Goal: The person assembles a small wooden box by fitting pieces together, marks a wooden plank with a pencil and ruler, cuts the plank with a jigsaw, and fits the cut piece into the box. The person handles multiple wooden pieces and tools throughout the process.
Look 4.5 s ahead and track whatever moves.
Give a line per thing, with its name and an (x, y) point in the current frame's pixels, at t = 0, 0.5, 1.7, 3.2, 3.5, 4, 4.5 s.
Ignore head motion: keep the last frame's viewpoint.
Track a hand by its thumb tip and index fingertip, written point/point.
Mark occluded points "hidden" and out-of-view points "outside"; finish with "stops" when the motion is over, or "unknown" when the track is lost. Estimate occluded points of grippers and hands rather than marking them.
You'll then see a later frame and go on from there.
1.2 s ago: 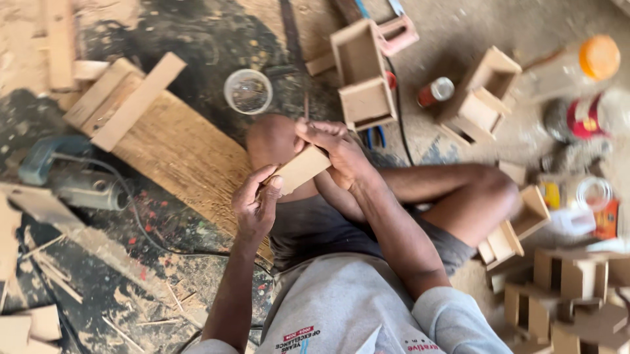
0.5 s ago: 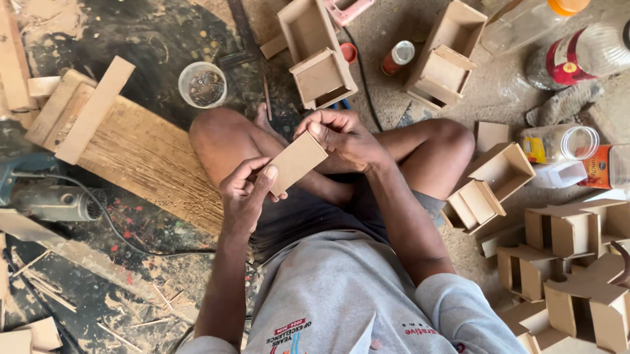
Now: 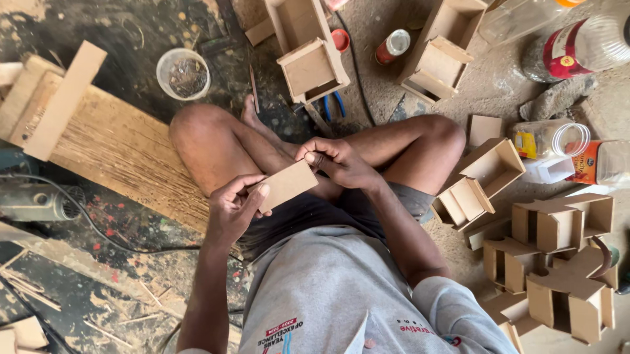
small rectangular wooden panel: (286, 185) (276, 177) (271, 113) (302, 83) (303, 84) (305, 78) (302, 73)
partly assembled wooden box: (306, 49) (306, 49) (319, 109) (316, 110) (317, 110) (318, 104) (316, 102)
left hand: (266, 190)/(267, 179) (265, 189)/(263, 179) (263, 130)/(245, 102) (297, 116)/(296, 91) (294, 125)/(299, 96) (298, 120)/(300, 94) (289, 110)/(269, 66)
right hand: (305, 159)/(298, 161) (333, 106)/(340, 94) (340, 87)/(343, 79) (330, 90)/(324, 48) (331, 88)/(323, 54) (334, 84)/(325, 49) (337, 80)/(326, 42)

